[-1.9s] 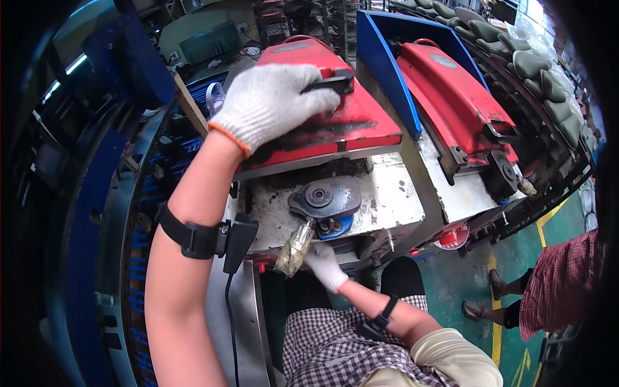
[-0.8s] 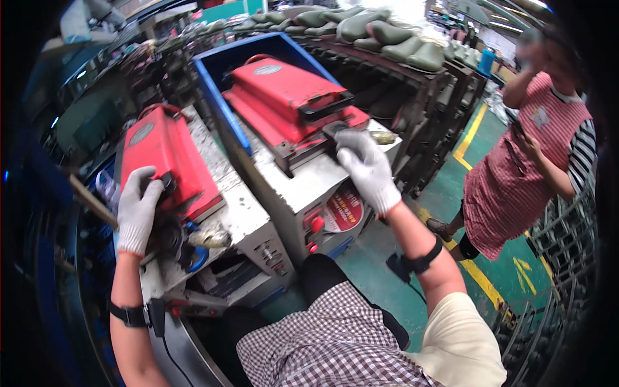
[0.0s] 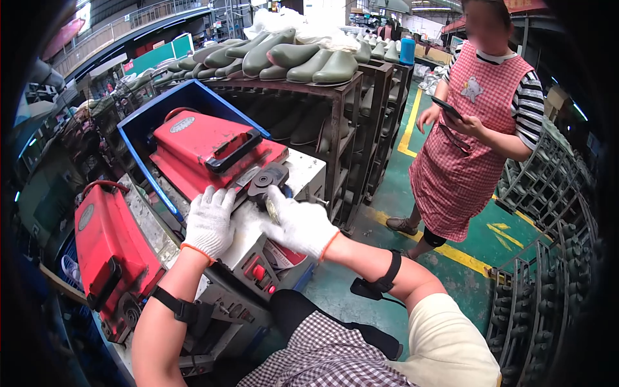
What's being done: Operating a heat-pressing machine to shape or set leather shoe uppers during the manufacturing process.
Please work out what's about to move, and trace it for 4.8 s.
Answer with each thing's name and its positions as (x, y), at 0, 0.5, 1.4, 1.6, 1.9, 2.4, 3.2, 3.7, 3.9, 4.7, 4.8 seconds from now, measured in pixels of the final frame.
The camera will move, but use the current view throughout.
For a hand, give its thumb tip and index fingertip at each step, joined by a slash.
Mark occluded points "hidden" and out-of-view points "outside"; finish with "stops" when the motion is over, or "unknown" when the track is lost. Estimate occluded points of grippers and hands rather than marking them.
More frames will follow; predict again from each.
red press lid with black handle: (208, 152) (229, 75) (194, 86) stops
black leather shoe on green last: hidden (217, 163) (203, 204) (158, 275) (142, 349) outside outside hidden hidden hidden hidden
left hand: (227, 223)/(231, 188) (185, 115)/(178, 83) (122, 198)/(123, 176) (137, 298)/(137, 271) (143, 375)/(126, 345) outside unknown
right hand: (265, 225)/(278, 197) (228, 162)/(234, 141) (247, 175)/(227, 170) (212, 266)/(188, 238) (179, 342)/(165, 322) outside (240, 337)/(239, 330) (232, 344)/(225, 340) (232, 346)/(227, 343) outside/(172, 378) outside/(148, 375)

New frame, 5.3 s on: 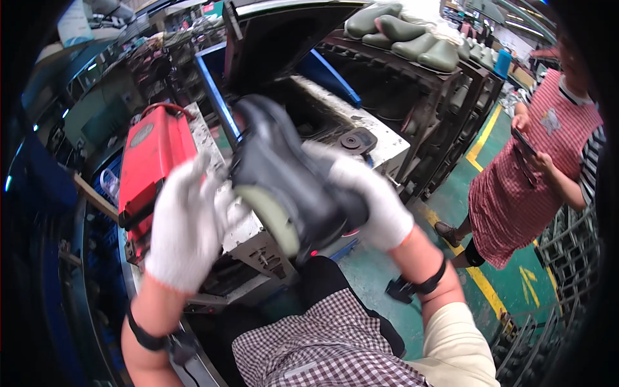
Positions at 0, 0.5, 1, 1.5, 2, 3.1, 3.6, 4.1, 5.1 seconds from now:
red press lid with black handle: (285, 34) (285, 36) (282, 41) (310, 78) (291, 98) (281, 101) stops
cam latch with tape-wrapped lever: (356, 143) (356, 143) (356, 143) (350, 150) (348, 153) (368, 137) stops
black leather shoe on green last: (290, 179) (291, 110) (293, 113) hidden hidden hidden hidden hidden hidden
left hand: (189, 157)/(215, 150) outside outside (299, 58)/(306, 28) (307, 141)/(323, 107) (164, 199)/(153, 202) stops
right hand: (336, 167)/(305, 150) (289, 104)/(289, 92) (287, 118)/(287, 101) (341, 192)/(335, 168) (386, 160)/(382, 143) (323, 115)/(324, 107) stops

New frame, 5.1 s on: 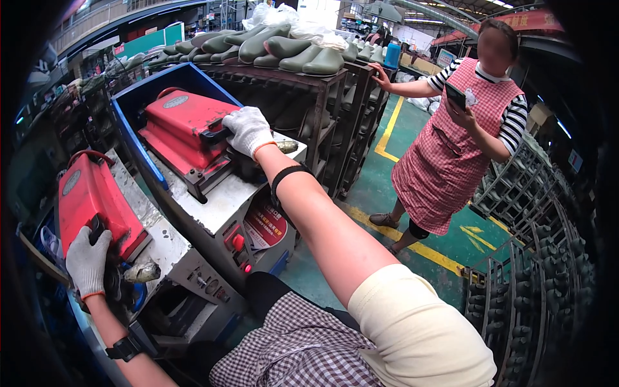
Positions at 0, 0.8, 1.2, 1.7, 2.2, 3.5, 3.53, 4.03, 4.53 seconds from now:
right hand: (228, 138)/(227, 127) (235, 129)/(234, 122) (240, 131)/(234, 121) (236, 130)/(234, 123) (237, 130)/(234, 123) (233, 133)/(232, 127) (233, 133)/(232, 127) (235, 136)/(233, 129) (220, 138)/(218, 122)

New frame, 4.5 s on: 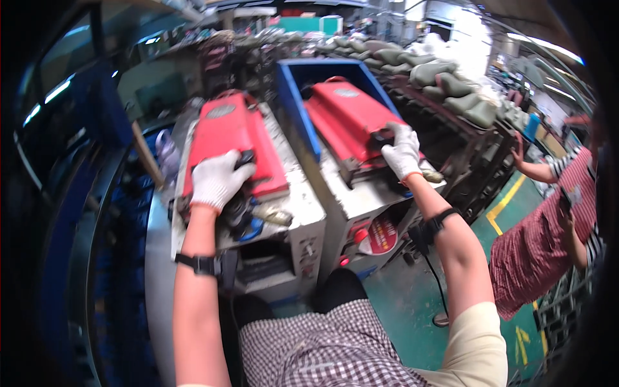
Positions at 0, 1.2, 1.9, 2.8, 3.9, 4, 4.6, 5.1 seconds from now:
red press lid with black handle: (228, 145) (221, 154) (215, 94) (202, 90) stops
cam latch with tape-wrapped lever: (250, 212) (225, 222) (231, 227) stops
black leather shoe on green last: hidden hidden (228, 164) (287, 220) (113, 282) (102, 269) stops
left hand: (248, 171)/(232, 168) (230, 143)/(222, 143) (197, 64)/(188, 40) (238, 174)/(241, 166) (113, 272)/(112, 276) (108, 263)/(105, 266) (106, 351)/(101, 366) (105, 373)/(115, 379)
right hand: (376, 144)/(379, 130) (222, 264)/(210, 246) (212, 166)/(229, 144) (351, 236)/(318, 234) (234, 232)/(231, 217) (234, 233)/(233, 219) (237, 228)/(233, 211) (229, 232)/(228, 218)

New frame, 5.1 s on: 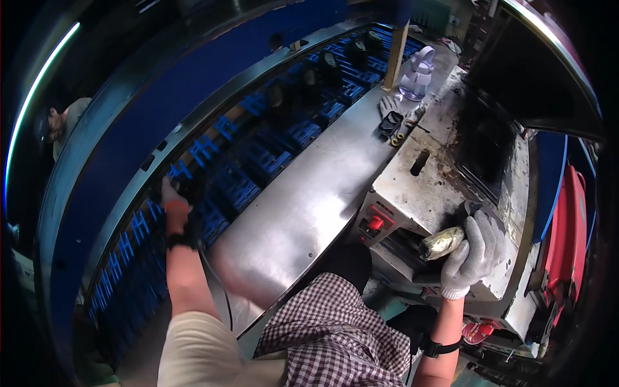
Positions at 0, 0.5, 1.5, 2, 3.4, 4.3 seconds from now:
black leather shoe on green last: (174, 192) (321, 172) (485, 264) (484, 263) (477, 257) (485, 261)
left hand: (170, 173)/(174, 181) (282, 206)/(299, 178) (512, 212)/(506, 207) (510, 217)/(501, 219) (504, 219)/(513, 210) (483, 248)/(503, 237)
right hand: (464, 237)/(471, 219) (472, 256)/(478, 242) (489, 306)/(470, 269) (487, 310)/(456, 273) (489, 299)/(455, 269) (483, 302)/(459, 272)

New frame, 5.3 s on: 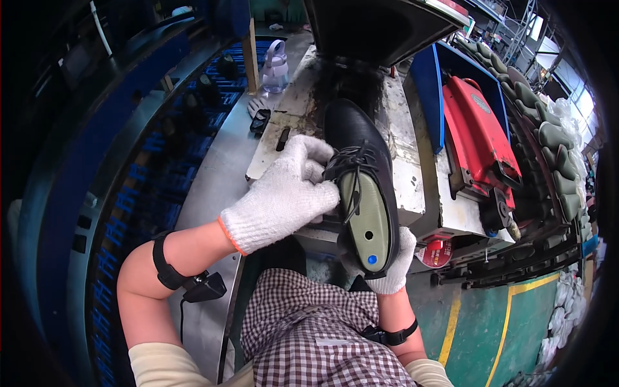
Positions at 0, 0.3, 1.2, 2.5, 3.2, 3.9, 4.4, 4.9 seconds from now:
black leather shoe on green last: (360, 184) (360, 186) (366, 185) (360, 199) (363, 187) (361, 186) (343, 183) (365, 188)
left hand: (341, 185)/(327, 161) (336, 199)/(329, 195) (340, 188)/(335, 165) (352, 145)/(363, 131) (355, 155)/(349, 148) (353, 160)/(350, 149) (305, 163)/(343, 150) (356, 152)/(352, 142)
right hand: (400, 225)/(364, 209) (406, 227)/(364, 210) (393, 232)/(365, 210) (363, 167)/(374, 157) (369, 138)/(361, 142) (382, 227)/(387, 183) (354, 208)/(369, 141) (393, 151)/(372, 133)

